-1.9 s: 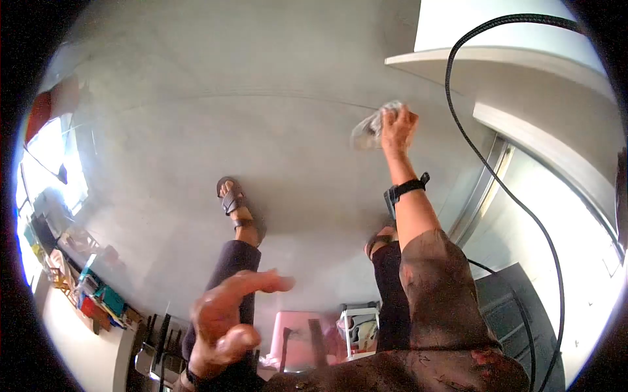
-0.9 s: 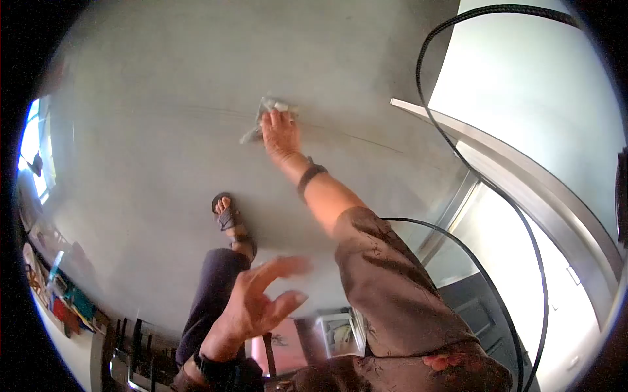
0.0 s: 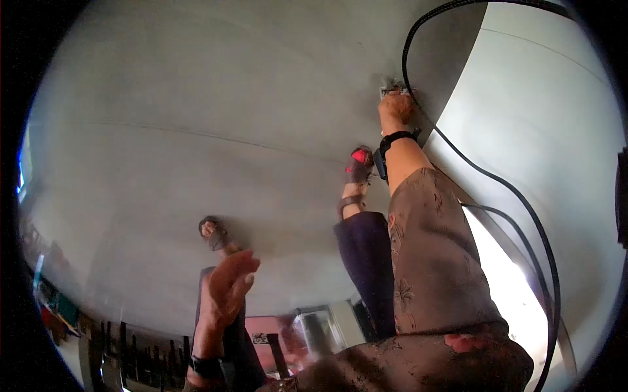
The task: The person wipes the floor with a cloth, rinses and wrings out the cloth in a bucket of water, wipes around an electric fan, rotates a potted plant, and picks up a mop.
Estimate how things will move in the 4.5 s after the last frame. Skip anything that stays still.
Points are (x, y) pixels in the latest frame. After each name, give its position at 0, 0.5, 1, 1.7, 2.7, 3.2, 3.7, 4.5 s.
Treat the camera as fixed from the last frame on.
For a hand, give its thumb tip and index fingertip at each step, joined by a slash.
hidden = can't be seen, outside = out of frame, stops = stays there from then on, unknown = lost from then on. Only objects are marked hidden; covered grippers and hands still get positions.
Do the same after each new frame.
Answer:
gray-white cleaning cloth: (392, 88) (428, 89) (281, 113) (406, 76) (413, 120) (386, 125) (352, 132) hidden
left hand: (251, 274)/(249, 253) (243, 258)/(240, 249) (259, 256)/(257, 242) (247, 257)/(245, 240) (231, 275)/(229, 256) (219, 271)/(219, 254) (233, 282)/(233, 258) (231, 277)/(230, 255)
right hand: (393, 88)/(406, 91) (418, 92)/(425, 91) (299, 103)/(299, 94) (393, 76)/(398, 77) (390, 126)/(397, 129) (391, 126)/(398, 129) (321, 119)/(328, 112) (393, 132)/(397, 130)

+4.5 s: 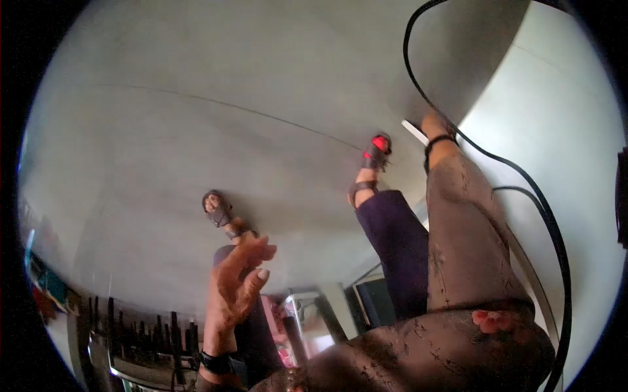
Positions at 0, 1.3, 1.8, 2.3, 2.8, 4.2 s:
gray-white cleaning cloth: hidden (424, 118) (428, 123) (408, 105) (220, 102) (249, 82)
left hand: (269, 267)/(260, 237) (275, 270)/(268, 237) (260, 260)/(253, 232) (259, 271)/(255, 237) (242, 286)/(238, 250) (235, 295)/(230, 261)
right hand: (428, 115)/(431, 113) (426, 93)/(426, 92) (421, 117)/(424, 120) (349, 96)/(352, 90) (219, 72)/(221, 66) (230, 30)/(240, 31)

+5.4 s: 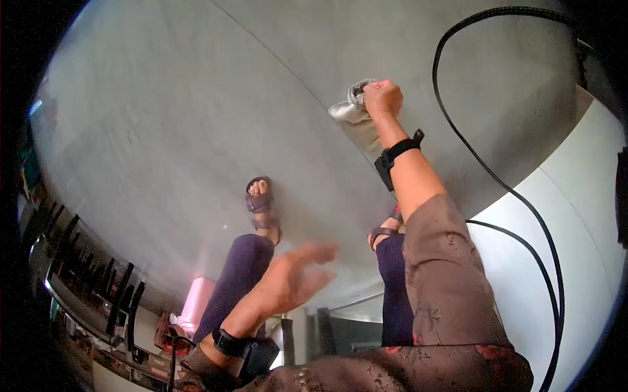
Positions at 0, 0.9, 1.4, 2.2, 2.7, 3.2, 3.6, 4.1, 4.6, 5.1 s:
gray-white cleaning cloth: (354, 113) (346, 95) (353, 88) (360, 139) (312, 108) (206, 82) (284, 58) (308, 56) (145, 93) (222, 112)
left hand: (332, 274)/(332, 245) (333, 287)/(336, 259) (322, 281)/(327, 253) (329, 299)/(338, 267) (289, 298)/(295, 271) (259, 316)/(260, 290) (254, 272)/(256, 247) (145, 281)/(148, 255) (155, 260)/(158, 240) (148, 264)/(154, 246)
right hand: (372, 74)/(376, 77) (345, 42)/(355, 42) (346, 29)/(351, 35) (357, 126)/(364, 116) (305, 112)/(314, 95) (205, 84)/(208, 60) (282, 54)/(288, 29) (306, 57)/(313, 31) (148, 101)/(144, 95) (218, 107)/(215, 90)

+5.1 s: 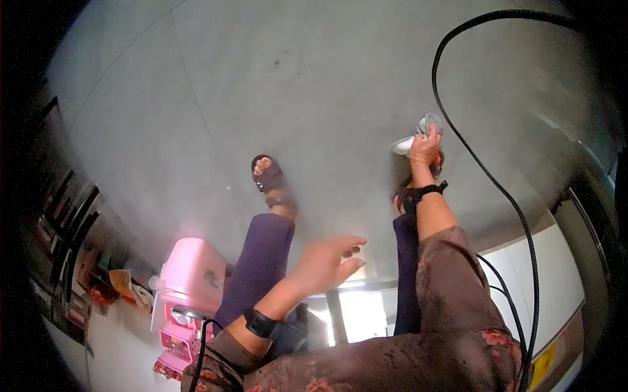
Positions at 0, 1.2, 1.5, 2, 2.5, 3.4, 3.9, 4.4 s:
gray-white cleaning cloth: (418, 135) (275, 63) (286, 72) (285, 73) (288, 72) (291, 75) (291, 82) (284, 68)
left hand: (358, 259)/(362, 237) (327, 273)/(328, 262) (327, 275)/(332, 256) (323, 273)/(324, 265) (325, 272)/(328, 266) (338, 271)/(342, 251) (339, 269)/(343, 249) (332, 267)/(338, 246)
right hand: (416, 128)/(423, 115) (279, 61)/(269, 56) (285, 72)/(280, 59) (277, 64)/(281, 52) (275, 59)/(285, 48) (290, 72)/(285, 67) (288, 73)/(284, 70) (279, 61)/(279, 59)

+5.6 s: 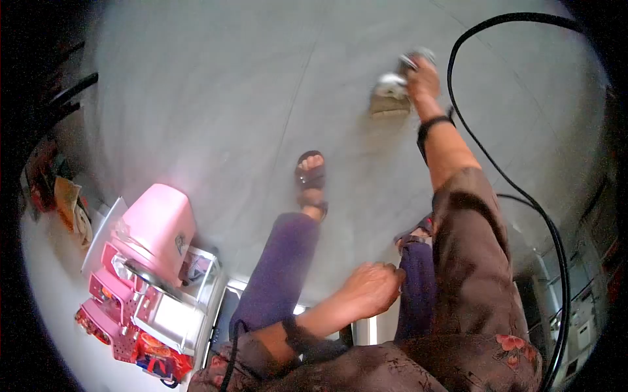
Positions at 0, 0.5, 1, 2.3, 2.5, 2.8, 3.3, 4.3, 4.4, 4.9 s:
gray-white cleaning cloth: (397, 84) (382, 101) (240, 121) (278, 49) (362, 50) (281, 14) (392, 51) (444, 114) (461, 133) (415, 108)
left hand: (393, 287)/(394, 278) (396, 279)/(395, 271) (324, 287)/(328, 270) (247, 256)/(254, 239) (255, 259)/(264, 242) (262, 251)/(270, 233) (264, 244)/(271, 227) (276, 243)/(284, 228) stops
right hand: (407, 64)/(409, 57) (402, 108)/(401, 97) (245, 145)/(240, 132) (284, 62)/(280, 48) (364, 54)/(371, 45) (293, 19)/(291, 13) (400, 59)/(407, 52) (451, 120)/(451, 107) (464, 138)/(469, 130) (419, 115)/(426, 119)

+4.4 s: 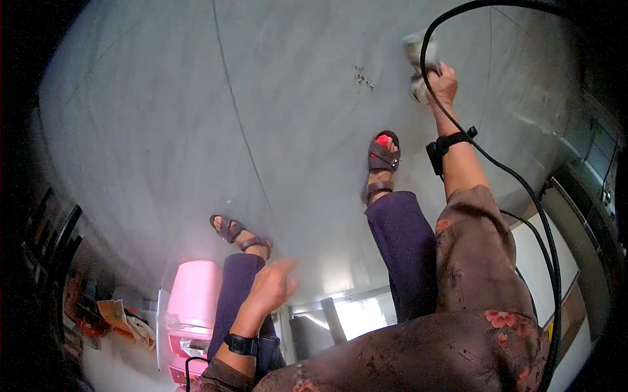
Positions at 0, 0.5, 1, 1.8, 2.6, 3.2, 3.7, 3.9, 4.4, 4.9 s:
gray-white cleaning cloth: (421, 65) (359, 68) (316, 204) (346, 106) (335, 67) (254, 171) (255, 217) (360, 250) (571, 330) hidden
left hand: (295, 276)/(295, 258) (293, 277)/(293, 260) (288, 285)/(288, 268) (290, 279)/(289, 261) (289, 276)/(287, 258) (282, 278)/(280, 261) (285, 303)/(282, 286) (296, 374)/(293, 355) unknown
right hand: (428, 68)/(428, 57) (366, 73)/(376, 72) (317, 203)/(329, 205) (355, 98)/(368, 94) (333, 66)/(334, 56) (252, 158)/(250, 154) (229, 223)/(204, 198) (304, 251)/(260, 206) unknown

